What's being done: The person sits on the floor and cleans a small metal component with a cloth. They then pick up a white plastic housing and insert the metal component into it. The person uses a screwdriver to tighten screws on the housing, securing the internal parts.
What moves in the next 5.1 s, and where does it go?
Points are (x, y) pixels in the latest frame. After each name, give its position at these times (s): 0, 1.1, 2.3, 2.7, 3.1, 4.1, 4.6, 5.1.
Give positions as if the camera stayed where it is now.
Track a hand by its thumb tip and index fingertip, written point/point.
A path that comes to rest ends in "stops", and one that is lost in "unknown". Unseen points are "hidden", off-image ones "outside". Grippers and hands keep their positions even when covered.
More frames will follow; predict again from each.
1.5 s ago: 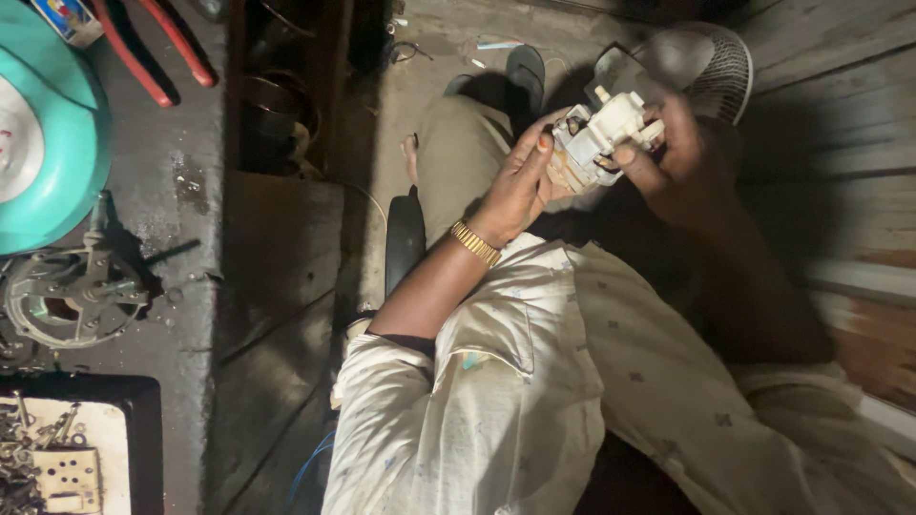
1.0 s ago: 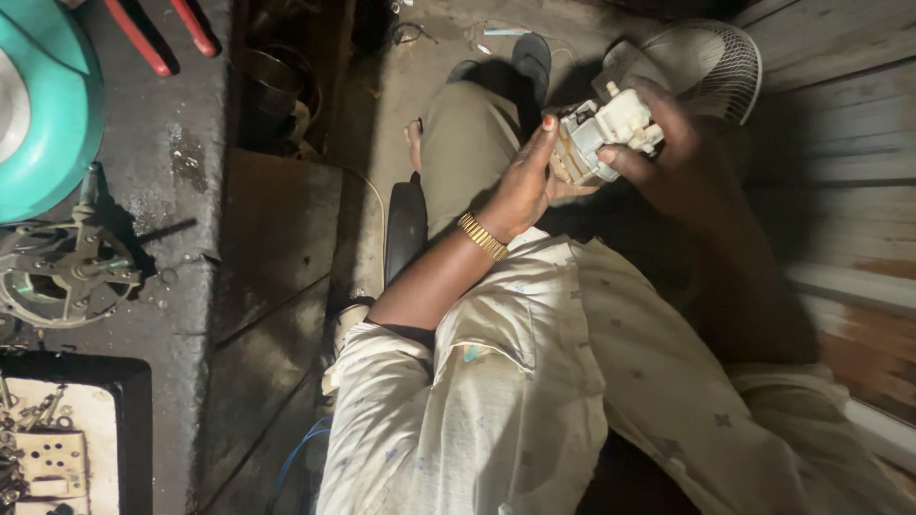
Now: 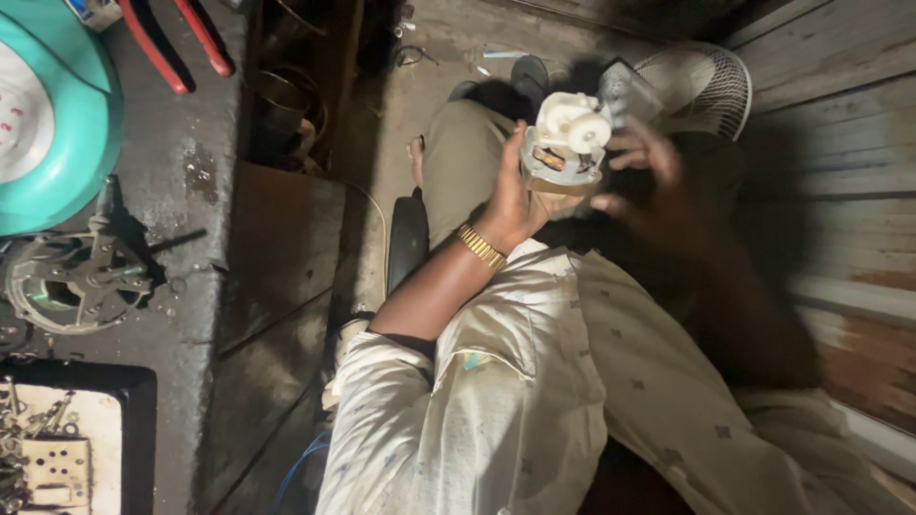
small metal fan motor with white plastic gearbox: (564, 146) (558, 157) (565, 158) (551, 174) (506, 178) (512, 165) (528, 168) (535, 177)
left hand: (516, 124)/(578, 128) (515, 132)/(566, 129) (518, 131)/(574, 136) (505, 145)/(557, 148) (470, 158)/(516, 155) (472, 152)/(516, 147) (490, 146)/(540, 147) (497, 155)/(546, 156)
right hand: (597, 204)/(631, 119) (572, 210)/(586, 174) (574, 219)/(596, 178) (566, 231)/(580, 191) (683, 268)/(670, 160) (571, 218)/(592, 164) (568, 220)/(590, 165) (580, 218)/(623, 156)

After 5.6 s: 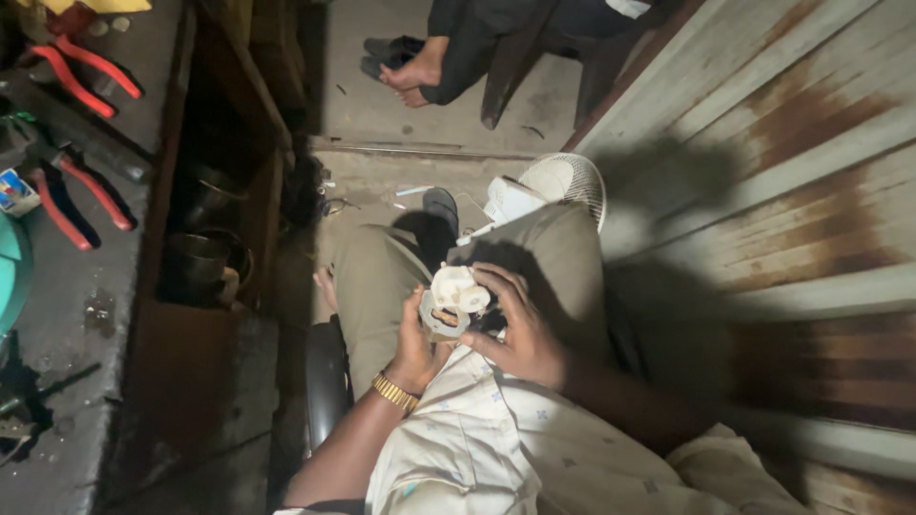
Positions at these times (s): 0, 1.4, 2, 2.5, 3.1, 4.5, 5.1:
small metal fan motor with white plastic gearbox: (454, 302) (467, 290) (457, 299) (462, 291) (465, 292) (470, 290) (475, 290)
left hand: (417, 287)/(455, 283) (434, 275)/(471, 268) (428, 284)/(466, 277) (424, 289)/(440, 265) (430, 291)/(440, 266) (438, 300)/(431, 265) (443, 301)/(432, 266)
right hand: (467, 338)/(478, 272) (469, 333)/(467, 287) (461, 334)/(467, 267) (494, 302)/(495, 270) (501, 289)/(498, 280) (519, 284)/(498, 297) (520, 283)/(497, 290)

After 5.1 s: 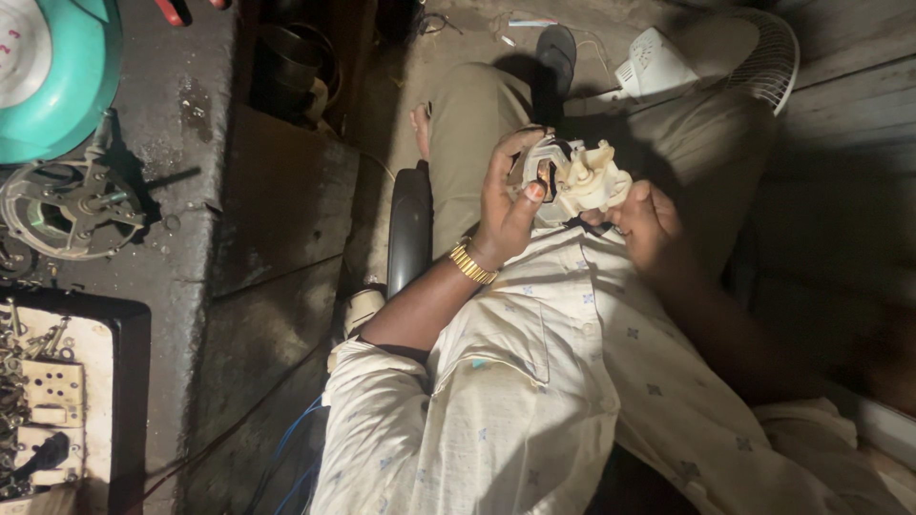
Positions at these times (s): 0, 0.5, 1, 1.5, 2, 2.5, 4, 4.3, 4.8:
small metal fan motor with white plastic gearbox: (577, 179) (574, 178) (568, 179) (566, 180) (565, 178) (560, 178) stops
left hand: (539, 185)/(533, 135) (535, 180)/(534, 134) (534, 170)/(542, 135) (530, 168)/(542, 138) (528, 161)/(544, 137) (527, 154)/(544, 140) (526, 158)/(536, 136) stops
right hand: (634, 185)/(598, 184) (635, 182)/(597, 187) (630, 182)/(600, 190) (610, 194)/(599, 185) (630, 178)/(601, 193) (614, 186)/(587, 192) (600, 192)/(590, 191) (610, 188)/(583, 199) (605, 192)/(588, 185)

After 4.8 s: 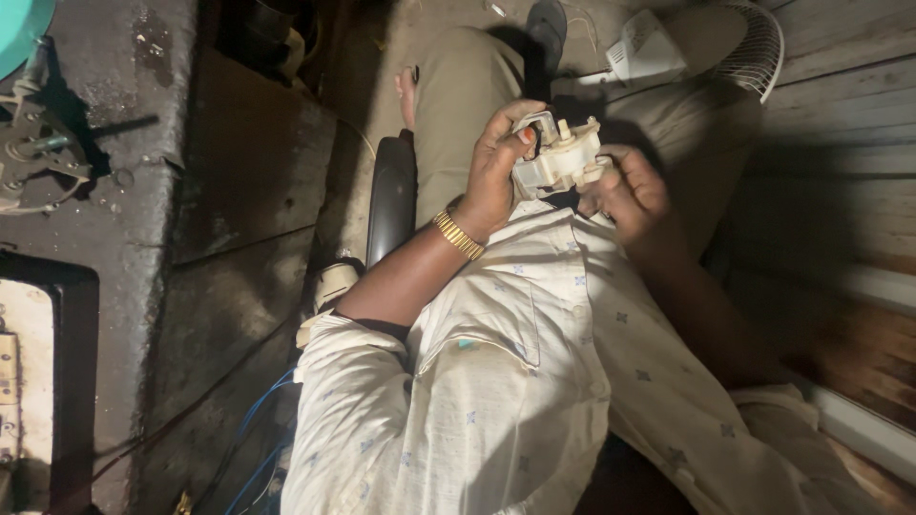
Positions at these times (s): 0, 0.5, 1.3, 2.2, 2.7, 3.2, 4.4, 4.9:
small metal fan motor with white plastic gearbox: (555, 157) (554, 154) (555, 156) (538, 151) (530, 156) (535, 154) (537, 130) (535, 128)
left hand: (529, 136)/(541, 108) (528, 135)/(538, 107) (527, 137)/(539, 105) (512, 128)/(527, 100) (507, 127)/(526, 104) (506, 130)/(522, 105) (508, 101)/(523, 80) (506, 100)/(522, 79)
right hand: (610, 170)/(590, 163) (613, 164)/(583, 167) (610, 171)/(585, 177) (590, 166)/(572, 160) (577, 167)/(560, 177) (560, 183)/(573, 161) (596, 130)/(574, 146) (573, 142)/(587, 128)

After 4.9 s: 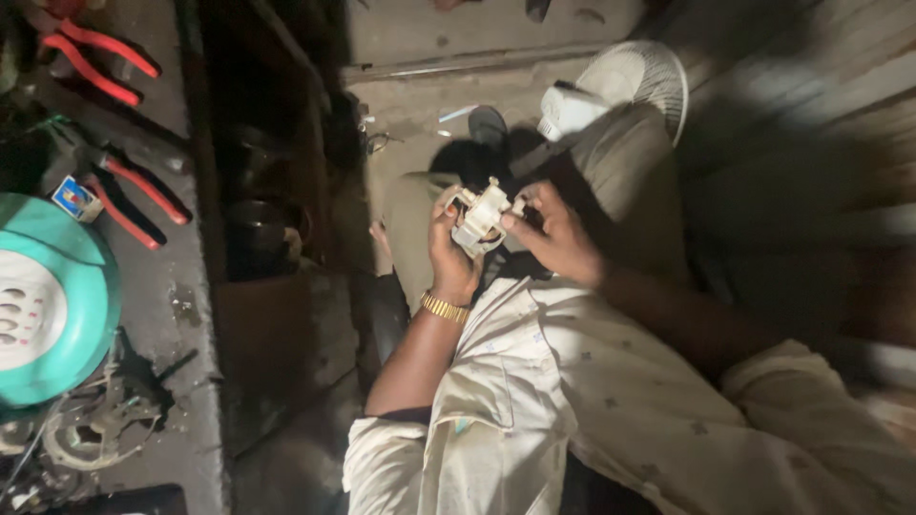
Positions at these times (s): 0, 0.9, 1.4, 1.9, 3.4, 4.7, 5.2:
small metal fan motor with white plastic gearbox: (481, 217) (492, 216) (496, 216) (495, 217) (499, 215) (494, 226) (498, 228)
left hand: (449, 209)/(459, 187) (458, 209)/(466, 186) (462, 209)/(469, 187) (461, 209)/(470, 188) (466, 209)/(473, 186) (460, 220)/(470, 192) (464, 222)/(474, 193)
right hand: (511, 216)/(520, 200) (532, 200)/(522, 220) (535, 201)/(529, 220) (536, 197)/(528, 219) (534, 211)/(537, 210) (532, 235)/(529, 226) (533, 241)/(532, 222)

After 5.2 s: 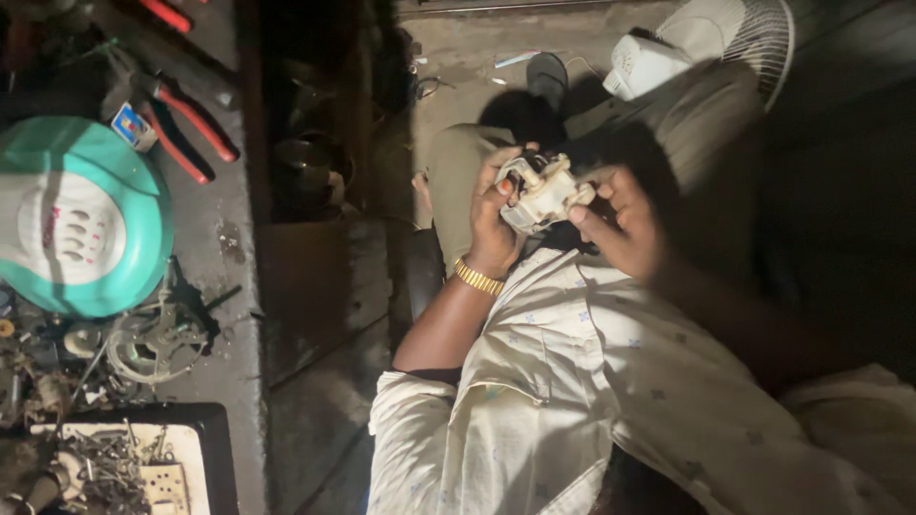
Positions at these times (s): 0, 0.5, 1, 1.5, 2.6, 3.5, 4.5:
small metal fan motor with white plastic gearbox: (541, 193) (539, 195) (536, 200) (533, 205) (535, 215) (536, 204) (542, 216)
left hand: (505, 184)/(519, 152) (495, 179)/(519, 136) (488, 180)/(521, 140) (481, 181)/(526, 145) (475, 183)/(528, 145) (479, 167)/(541, 148) (492, 174)/(558, 166)
right hand: (579, 212)/(580, 190) (583, 222)/(581, 195) (585, 222)/(575, 210) (577, 254)/(573, 214) (565, 262)/(577, 223) (557, 251)/(569, 215) (590, 238)/(592, 213)

